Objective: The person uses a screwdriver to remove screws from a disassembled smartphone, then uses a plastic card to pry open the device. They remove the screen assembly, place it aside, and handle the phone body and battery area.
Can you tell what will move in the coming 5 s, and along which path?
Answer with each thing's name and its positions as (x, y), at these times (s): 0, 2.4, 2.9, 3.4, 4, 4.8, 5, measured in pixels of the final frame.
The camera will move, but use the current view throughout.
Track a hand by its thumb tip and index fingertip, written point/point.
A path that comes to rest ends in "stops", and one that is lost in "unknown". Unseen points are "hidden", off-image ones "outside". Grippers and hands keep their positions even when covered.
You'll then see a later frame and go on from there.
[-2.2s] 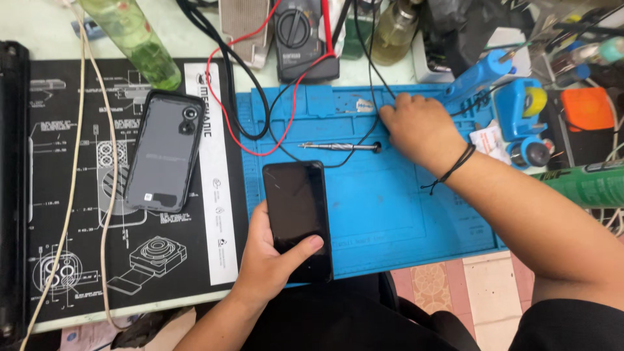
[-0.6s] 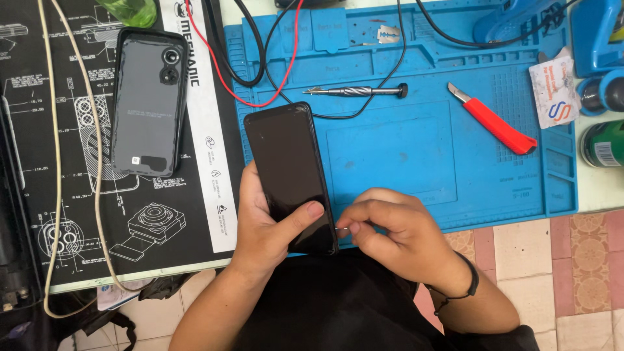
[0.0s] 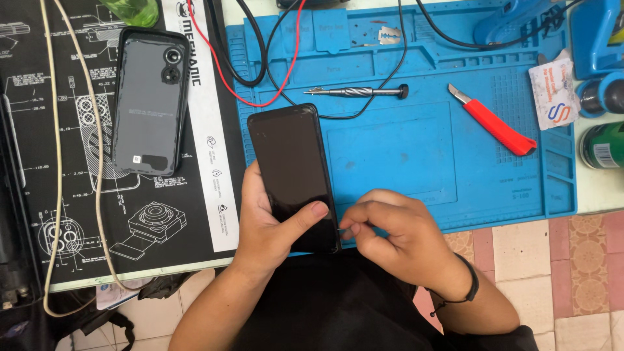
black smartphone: (293, 179) (315, 163) (315, 163) (307, 160) (308, 163) (305, 166) (304, 168)
SIM card tray: hidden hidden hidden hidden hidden (361, 207) (388, 181)
left hand: (322, 206)/(290, 156) (335, 176)/(303, 133) (334, 176)/(302, 133) (334, 177)/(294, 134) (337, 182)/(294, 138) (332, 183)/(295, 140) (331, 185)/(295, 142)

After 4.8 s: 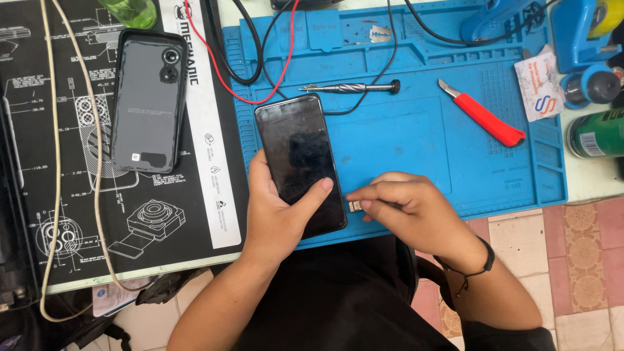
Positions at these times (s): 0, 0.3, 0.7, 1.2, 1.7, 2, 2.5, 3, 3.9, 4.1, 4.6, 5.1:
black smartphone: (300, 167) (299, 169) (304, 170) (303, 172) (303, 174) (303, 175) (301, 175) (301, 172) (303, 171) (294, 174) (291, 180) (301, 185)
SIM card tray: (356, 206) (383, 179) (402, 156) (404, 170) (414, 180) (408, 189) (421, 166) (433, 102) (415, 83) stops
left hand: (327, 183)/(290, 142) (326, 185)/(290, 144) (331, 188)/(293, 145) (330, 191)/(293, 148) (330, 193)/(293, 149) (330, 193)/(294, 151) (328, 194)/(291, 151) (328, 191)/(292, 146) (330, 195)/(292, 146) (324, 204)/(289, 153) (319, 210)/(288, 157) (328, 219)/(298, 158)
right hand: (364, 205)/(349, 199) (389, 181)/(377, 175) (411, 157)/(404, 152) (411, 172)/(416, 165) (420, 179)/(427, 175) (418, 188)/(423, 179) (423, 173)/(418, 171) (437, 107)/(438, 101) (427, 94)/(433, 82) (355, 231)/(345, 216) (343, 244)/(337, 229) (345, 248)/(338, 213)

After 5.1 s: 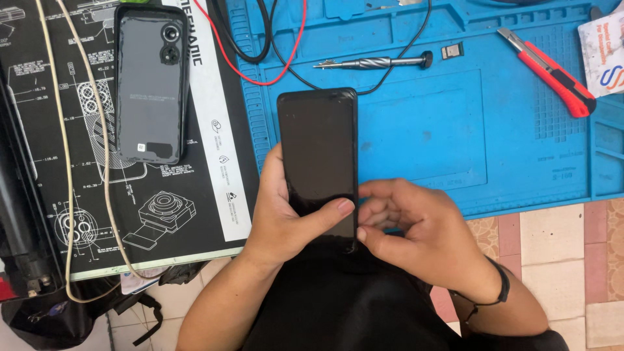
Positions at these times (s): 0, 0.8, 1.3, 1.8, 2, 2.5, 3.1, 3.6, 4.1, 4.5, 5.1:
black smartphone: (319, 168) (341, 176) (350, 180) (362, 164) (360, 146) (363, 152) (365, 164) (372, 183) (372, 184) (363, 118) (320, 125)
left hand: (347, 205)/(315, 139) (360, 218)/(335, 145) (363, 226)/(343, 146) (358, 203)/(320, 123) (369, 201)/(324, 97) (377, 197)/(342, 89) (370, 203)/(360, 108) (361, 214)/(392, 139) (353, 211)/(389, 138) (353, 159)/(297, 97) (366, 138)/(300, 80)
right hand: (365, 235)/(358, 197) (380, 205)/(370, 164) (393, 189)/(395, 123) (411, 164)/(426, 118) (399, 168)/(429, 122) (410, 174)/(424, 140) (415, 186)/(414, 153) (429, 210)/(406, 140) (427, 185)/(418, 161) (429, 179)/(445, 153) (387, 200)/(385, 167)

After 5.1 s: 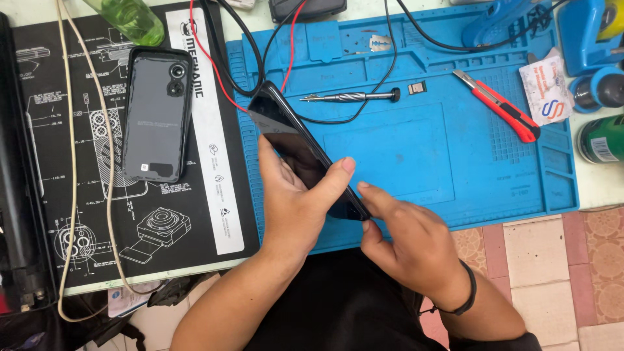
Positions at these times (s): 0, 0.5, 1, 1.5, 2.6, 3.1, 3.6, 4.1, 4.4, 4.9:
black smartphone: (308, 152) (314, 155) (337, 161) (344, 167) (354, 185) (339, 160) stops
blue tape dispenser with yellow tape: (595, 33) (595, 33) (595, 33) (595, 33) (595, 33) (603, 20) (621, 22) (424, 153) (431, 159) (431, 162)
left hand: (348, 163)/(291, 113) (362, 173)/(304, 110) (352, 167)/(317, 106) (358, 170)/(324, 107) (334, 219)/(295, 162) (324, 228)/(304, 177) (309, 215)/(301, 183) (412, 225)/(397, 146) (428, 193)/(422, 109) (425, 204)/(425, 118)
right hand: (370, 220)/(367, 190) (370, 224)/(365, 200) (361, 222)/(360, 198) (362, 212)/(364, 191) (362, 212)/(364, 177) (596, 42)/outside (615, 50)/outside (429, 184)/(450, 161) (439, 180)/(440, 168) (449, 189)/(442, 190)

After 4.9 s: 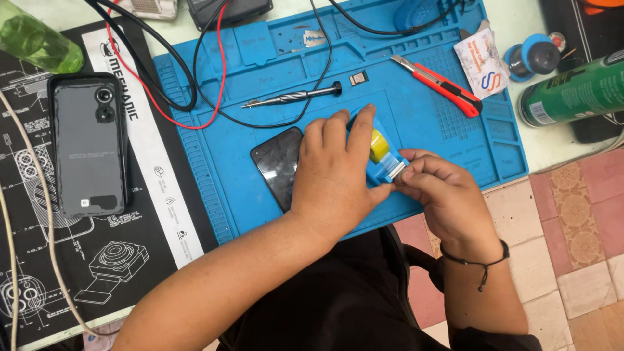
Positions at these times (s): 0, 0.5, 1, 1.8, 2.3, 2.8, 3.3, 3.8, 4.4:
black smartphone: (279, 168) (279, 168) (279, 168) (279, 168) (279, 168) (280, 185) (318, 195) (315, 217) (258, 161)
blue tape dispenser with yellow tape: (380, 151) (378, 151) (380, 151) (381, 153) (353, 153) (144, 211) (123, 215) stops
left hand: (387, 191)/(370, 108) (386, 194)/(373, 110) (387, 193)/(373, 106) (383, 197)/(371, 112) (360, 202)/(336, 103) (193, 237)/(92, 172) (272, 248)/(198, 187) (339, 250)/(340, 167) (265, 146)/(292, 142)
right hand: (409, 173)/(403, 174) (406, 177)/(399, 179) (398, 171)/(405, 131) (406, 177)/(416, 149) (428, 175)/(442, 142) (291, 236)/(297, 162) (367, 227)/(390, 99) (371, 224)/(273, 100) (331, 200)/(344, 114)

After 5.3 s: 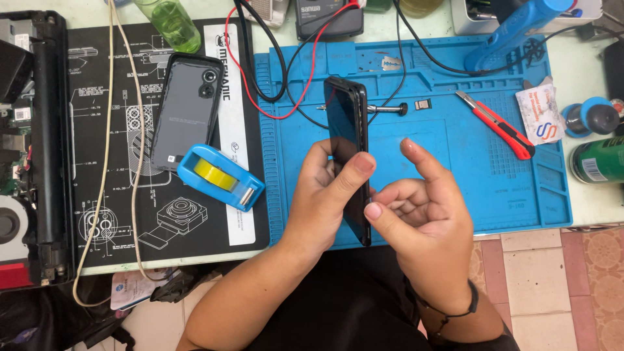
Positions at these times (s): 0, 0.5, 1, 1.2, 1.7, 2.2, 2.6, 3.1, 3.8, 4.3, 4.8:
black smartphone: (349, 160) (336, 160) (308, 157) (306, 158) (314, 164) (314, 181) (301, 195) (310, 209) (309, 208) (310, 207) (313, 205)
left hand: (363, 160)/(357, 152) (354, 176)/(345, 144) (286, 153)/(340, 118) (285, 161)/(344, 118) (300, 180)/(352, 123) (319, 176)/(334, 145) (299, 180)/(313, 161) (318, 201)/(335, 177) (311, 195)/(324, 170) (314, 193)/(322, 167) (321, 192)/(326, 158)
right hand: (372, 208)/(410, 145) (351, 234)/(426, 192) (360, 236)/(372, 196) (336, 240)/(367, 185) (337, 230)/(370, 177) (404, 200)/(400, 191) (387, 226)/(381, 216) (371, 205)/(370, 196) (383, 230)/(381, 182) (366, 247)/(367, 187) (364, 243)/(367, 185)

